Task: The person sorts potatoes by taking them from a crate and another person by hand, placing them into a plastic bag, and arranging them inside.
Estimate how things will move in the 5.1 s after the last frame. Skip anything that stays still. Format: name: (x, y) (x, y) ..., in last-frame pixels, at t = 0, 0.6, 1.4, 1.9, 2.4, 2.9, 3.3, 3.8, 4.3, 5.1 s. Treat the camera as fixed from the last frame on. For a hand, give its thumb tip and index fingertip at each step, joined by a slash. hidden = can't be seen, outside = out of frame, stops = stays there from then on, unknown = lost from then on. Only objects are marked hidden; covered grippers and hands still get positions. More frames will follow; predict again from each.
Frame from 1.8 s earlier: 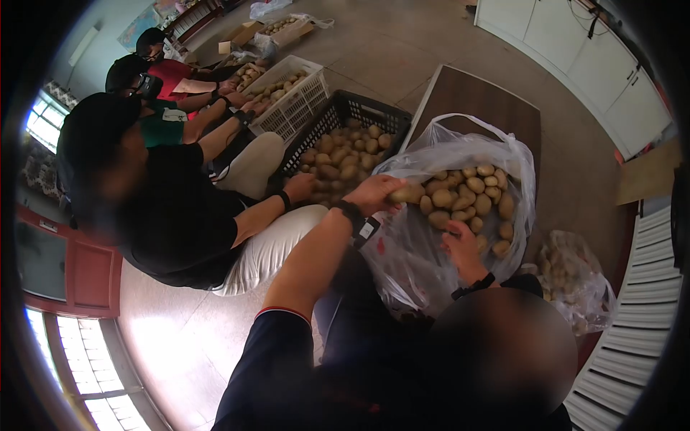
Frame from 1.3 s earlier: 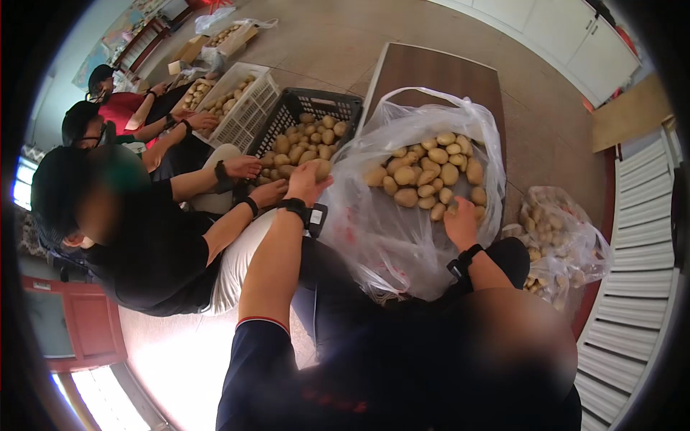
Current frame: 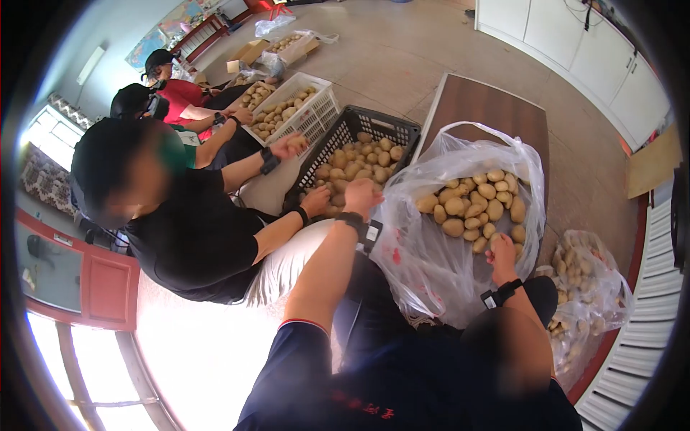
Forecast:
round yellow-brown potato: (496, 240) (450, 236) (434, 231) (419, 205) (389, 191) (367, 190) (363, 190) hidden hidden hidden
yellow-brown potato: (516, 251) (516, 251) (516, 251) (516, 251) (511, 244) (505, 237) (497, 240) (496, 241) (484, 226) (487, 237)
left hand: (372, 181)/(373, 179) (430, 203)/(428, 207) (442, 225)/(443, 226) (423, 195)/(425, 199) (389, 181)/(392, 184) (366, 184)/(369, 184) (364, 187)/(367, 185) (365, 189)/(363, 189) (384, 179)/(387, 182) (419, 205)/(423, 198)
right hand: (495, 237)/(495, 233) (451, 238)/(448, 237) (435, 232)/(432, 232) (488, 229)/(496, 221) (508, 239)/(522, 228) (501, 245)/(513, 231) (493, 250)/(505, 233) (490, 250)/(504, 235) (479, 230)/(493, 219) (445, 285)/(446, 262)

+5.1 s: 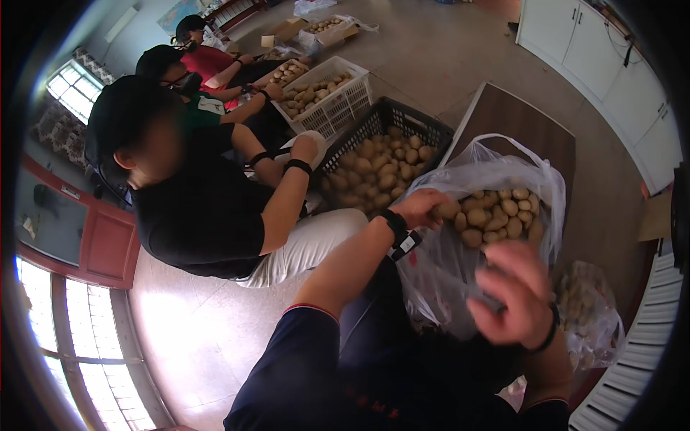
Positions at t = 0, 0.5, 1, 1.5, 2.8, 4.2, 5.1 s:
yellow-brown potato: (516, 256) (535, 281) (535, 281) hidden (508, 270) (461, 221) (418, 187)
large yellow-brown potato: (446, 209) (434, 206) (427, 202) (413, 192) (383, 186) hidden hidden
left hand: (446, 210)/(451, 203) (443, 192)/(442, 198) (437, 192)/(436, 192) (422, 200)/(424, 186) (379, 180)/(379, 179) (464, 222)/(457, 220) (413, 178)/(414, 181)
right hand: (474, 297)/(483, 276) outside (495, 426)/outside (480, 301)/(488, 279) (500, 276)/(514, 268) (455, 230)/(461, 219) (486, 251)/(495, 233)

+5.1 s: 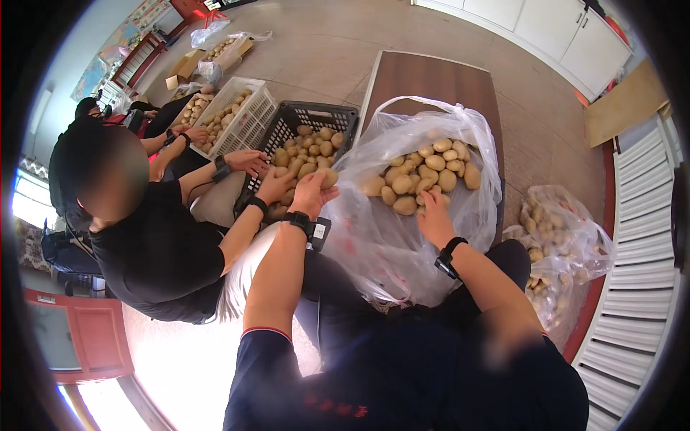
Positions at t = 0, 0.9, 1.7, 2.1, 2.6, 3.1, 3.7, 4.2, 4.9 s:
yellow-brown potato: (328, 178) (313, 183) hidden hidden hidden hidden hidden hidden hidden
yellow-brown potato: (425, 200) (423, 213) (422, 204) (388, 204) (375, 206) (341, 188) (315, 183) (307, 185) hidden
yellow-brown potato: hidden hidden hidden hidden hidden hidden (423, 221) (424, 226) (404, 209)
left hand: (322, 170)/(326, 173) (300, 180)/(301, 181) (342, 174)/(343, 174) (360, 182)/(362, 186) (375, 194)/(378, 199) (345, 176)/(348, 177) (310, 181)/(310, 176) (301, 186)/(299, 178) (358, 180)/(358, 178)
right hand: (422, 213)/(424, 193) (427, 222)/(427, 209) (420, 207)/(426, 195) (392, 200)/(394, 199) (381, 201)/(380, 196) (415, 221)/(419, 207) (421, 231)/(421, 216) (421, 234)/(422, 218) (411, 205)/(406, 206)

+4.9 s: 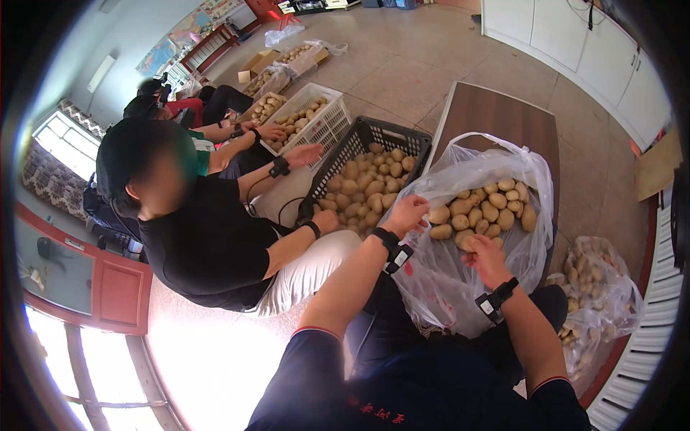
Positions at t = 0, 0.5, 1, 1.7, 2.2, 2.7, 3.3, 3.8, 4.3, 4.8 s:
yellow-brown potato: (466, 240) (452, 238) (443, 230) (404, 195) (385, 199) hidden hidden hidden hidden hidden
small yellow-brown potato: hidden (498, 258) (498, 258) (492, 254) (488, 251) (487, 253) (482, 254) (474, 240) (442, 230) (434, 229)
left hand: (429, 206)/(427, 204) (455, 229)/(452, 228) (447, 227)/(448, 227) (404, 190)/(409, 188) (381, 193)/(379, 187) (368, 196)/(366, 189) (376, 195)/(376, 190) (403, 193)/(404, 194) (441, 214)/(443, 219) (440, 216)/(441, 221)
right hand: (473, 238)/(468, 238) (457, 230)/(452, 239) (456, 240)/(456, 236) (488, 251)/(494, 234) (488, 258)/(490, 244) (489, 260)/(488, 246) (486, 259)/(487, 244) (475, 244)/(479, 235) (448, 230)/(447, 227) (450, 242)/(450, 233)

